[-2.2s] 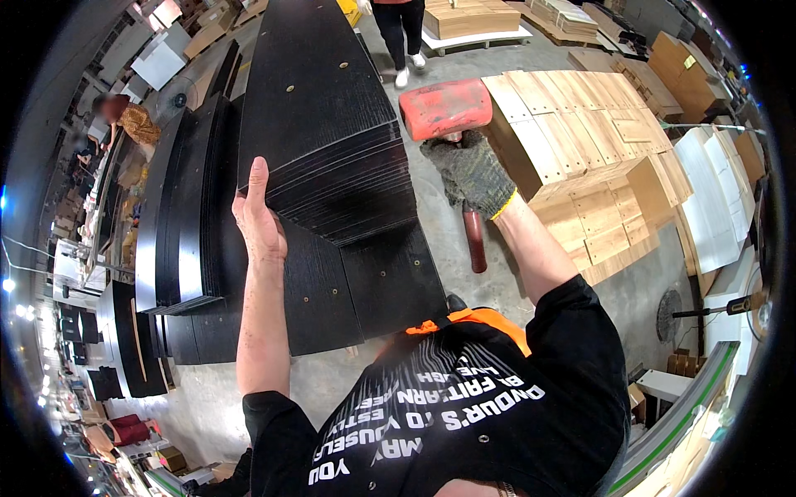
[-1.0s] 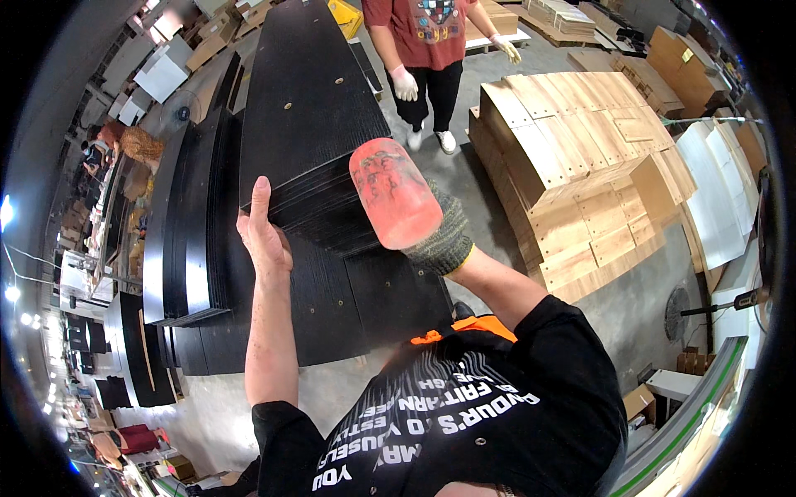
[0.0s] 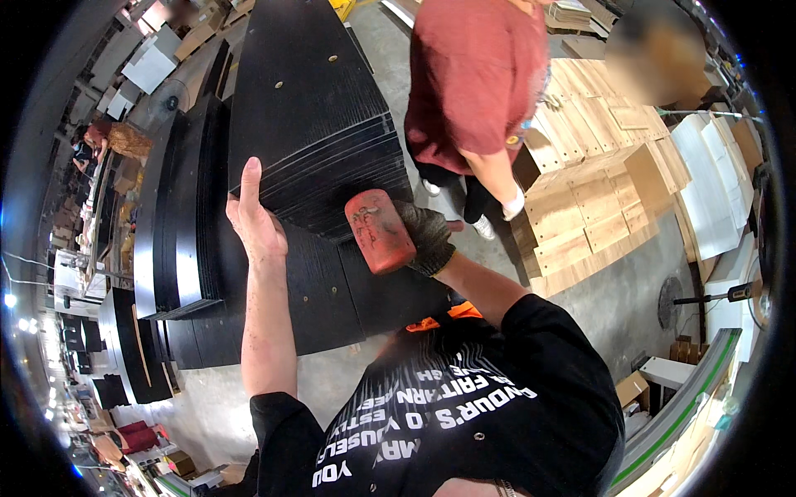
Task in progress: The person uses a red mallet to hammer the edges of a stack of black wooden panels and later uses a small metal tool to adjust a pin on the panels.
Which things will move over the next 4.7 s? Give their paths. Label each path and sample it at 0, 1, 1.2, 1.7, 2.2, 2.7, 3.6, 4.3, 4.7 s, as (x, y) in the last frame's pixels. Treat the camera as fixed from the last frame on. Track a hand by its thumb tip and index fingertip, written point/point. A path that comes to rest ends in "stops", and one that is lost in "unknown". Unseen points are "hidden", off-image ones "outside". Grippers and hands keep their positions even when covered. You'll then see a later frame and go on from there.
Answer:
red mallet: (381, 231) (408, 220) (469, 179) (437, 137) (437, 142) (434, 145) (427, 162) (431, 173) (435, 171)
left hand: (253, 163)/(257, 169) (252, 171)/(256, 171) (294, 205)/(269, 184) (322, 199)/(289, 185) (320, 200)/(291, 186) (320, 201)/(287, 187) (312, 206)/(287, 191) stops
right hand: (379, 240)/(379, 210) (396, 225)/(393, 206) (441, 203)/(446, 202) (426, 164)/(431, 165) (425, 169)/(426, 164) (423, 174)/(427, 173) (424, 188)/(422, 178) (428, 192)/(426, 188) (421, 196)/(423, 192)

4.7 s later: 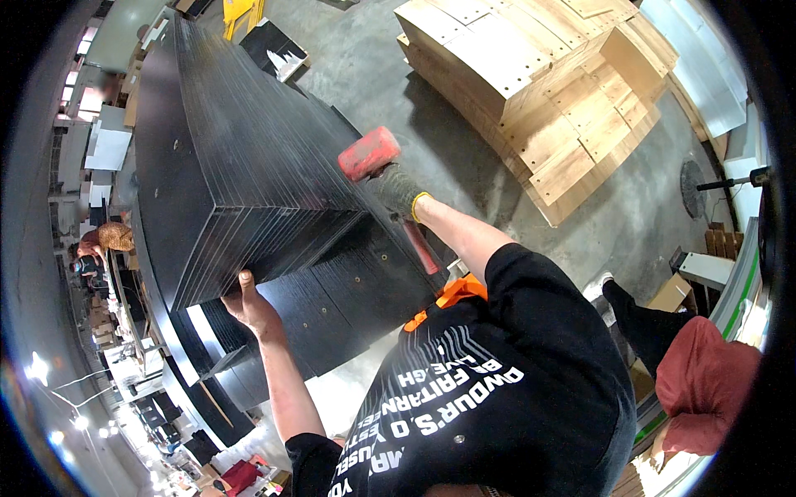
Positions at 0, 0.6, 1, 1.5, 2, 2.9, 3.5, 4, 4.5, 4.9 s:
red mallet: (371, 157) (375, 165) (366, 177) (372, 181) (399, 171) (363, 161) (381, 171) (383, 176) (384, 174) (367, 178)
left hand: (247, 273)/(226, 263) (246, 281)/(224, 269) (247, 283)/(224, 271) (251, 276)/(227, 268) (312, 268)/(284, 254) (264, 263)/(255, 248) stops
right hand: (366, 190)/(368, 182) (371, 189)/(376, 192) (375, 199)/(379, 196) (382, 201)/(389, 198) (399, 203)/(403, 202) (368, 193)/(380, 195) (383, 202)/(388, 204) (378, 206)/(390, 207) (378, 207)/(386, 207) (371, 211)/(374, 210)

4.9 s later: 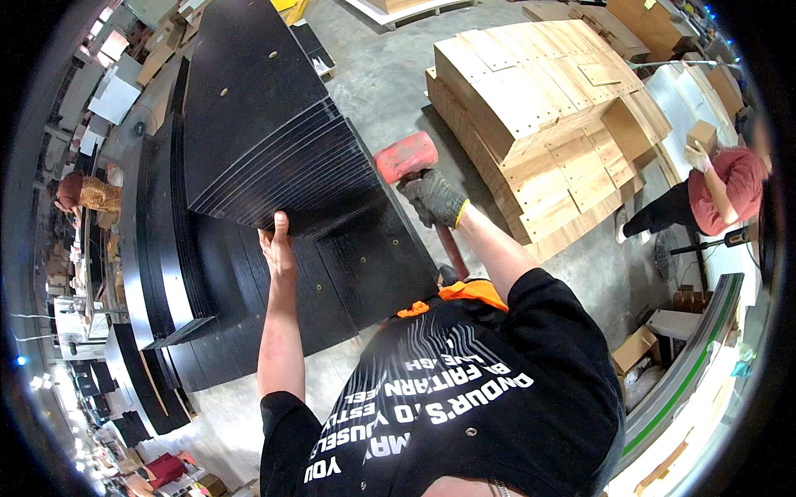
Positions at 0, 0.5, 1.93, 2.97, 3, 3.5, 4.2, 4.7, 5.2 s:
red mallet: (408, 160) (408, 163) (409, 153) (412, 119) (411, 118) (399, 110) (394, 105) (391, 92) (389, 94)
left hand: (281, 212)/(266, 207) (279, 214)/(266, 208) (280, 212)/(268, 203) (270, 213)/(252, 198) (263, 212)/(243, 195) (242, 196)/(235, 183) (243, 195)/(237, 184) (210, 190)/(205, 175) (207, 182)/(215, 179)
right hand: (403, 190)/(405, 191) (403, 192)/(408, 191) (404, 187)/(408, 187) (408, 162)/(408, 157) (409, 158)/(408, 153) (390, 147)/(396, 149) (387, 133)/(391, 140) stops

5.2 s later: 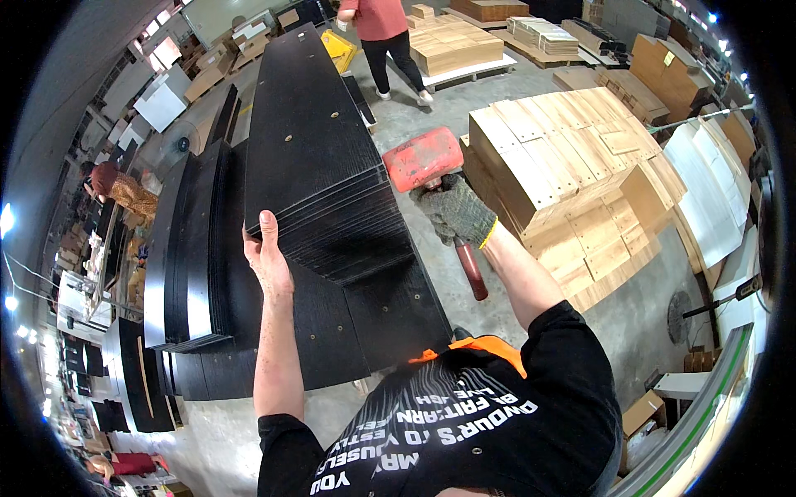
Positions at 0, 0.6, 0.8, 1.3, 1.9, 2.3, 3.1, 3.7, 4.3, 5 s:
red mallet: (425, 163) (423, 153) (424, 154) (459, 259) (521, 246) (544, 219) (443, 138) (398, 81) (366, 55) (273, 80)
left hand: (263, 213)/(267, 212) (262, 217)/(261, 210) (267, 214)/(264, 210) (268, 213)/(261, 206) (226, 242)/(237, 224) (222, 250)/(228, 235) (253, 319)/(242, 302) (309, 189)/(303, 204) (353, 191)/(357, 204) (379, 75)/(387, 92)
right hand: (418, 196)/(423, 198) (411, 192)/(416, 190) (411, 186)/(417, 186) (447, 283)/(456, 289) (518, 272)/(519, 271) (544, 240)/(547, 238) (450, 146)/(449, 146) (400, 83)/(402, 85) (369, 55)/(368, 55) (289, 68)/(284, 71)

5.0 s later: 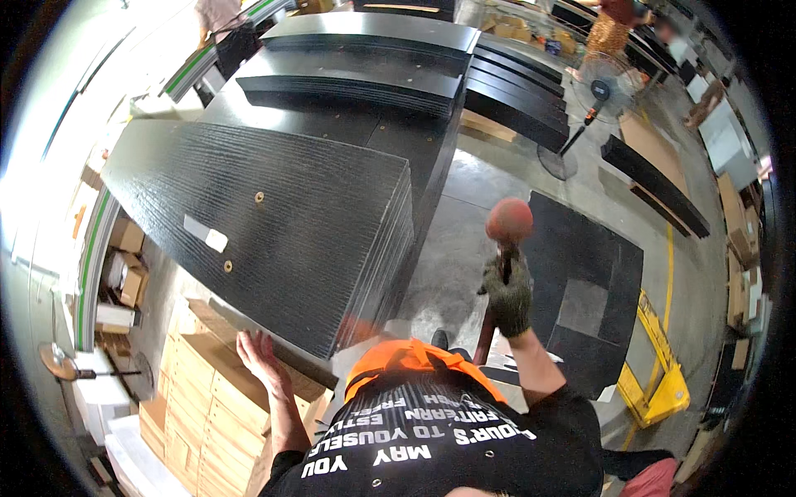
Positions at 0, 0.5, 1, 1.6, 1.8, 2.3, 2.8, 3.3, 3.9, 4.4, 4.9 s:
red mallet: (509, 225) (416, 153) (358, 179) (435, 191) (435, 191) (435, 191) (435, 191) (354, 179) (504, 165) (451, 252) (414, 235)
left hand: (242, 338)/(242, 329) (265, 376)/(258, 327) (291, 375)/(267, 338) (288, 320)/(295, 305) (290, 318)/(296, 302) (287, 316)/(302, 298) (285, 329)/(288, 310) (286, 328)/(228, 334) (321, 218)/(318, 180) (317, 203)/(316, 184) (323, 198)/(322, 176)
right hand: (492, 270)/(497, 255) (431, 182)/(432, 165) (382, 191)/(375, 179) (380, 154)/(351, 162) (378, 155)/(348, 160) (380, 152)/(351, 161) (358, 157)/(346, 161) (388, 195)/(386, 183) (471, 211)/(468, 211) (442, 294)/(441, 282) (413, 287)/(409, 274)

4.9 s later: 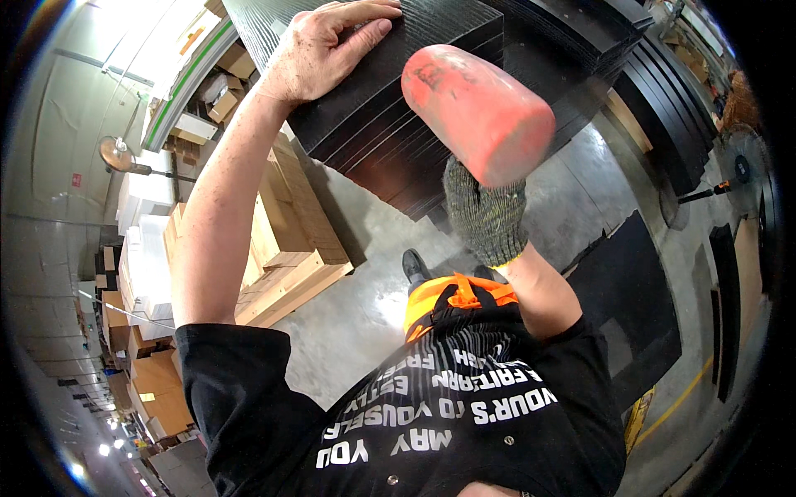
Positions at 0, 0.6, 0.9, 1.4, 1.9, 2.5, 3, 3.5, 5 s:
red mallet: (479, 116) (484, 123) (479, 135) (457, 146) (437, 178) (474, 155) (459, 162) (463, 163) (431, 198)
left hand: (388, 27)/(400, 12) (392, 24)/(399, 13) (395, 21)/(400, 13) (393, 22)/(398, 14) (383, 24)/(396, 12) (376, 24)/(392, 11) (378, 21)/(393, 10) (374, 22)/(389, 11) (345, 27)/(375, 13)
right hand: (452, 173)/(454, 156) (446, 170)/(454, 141) (439, 176)/(451, 144) (429, 183)/(437, 158) (400, 199)/(405, 164) (438, 197)/(441, 179) (432, 190)/(440, 163) (435, 185)/(445, 149) (428, 205)/(420, 181)

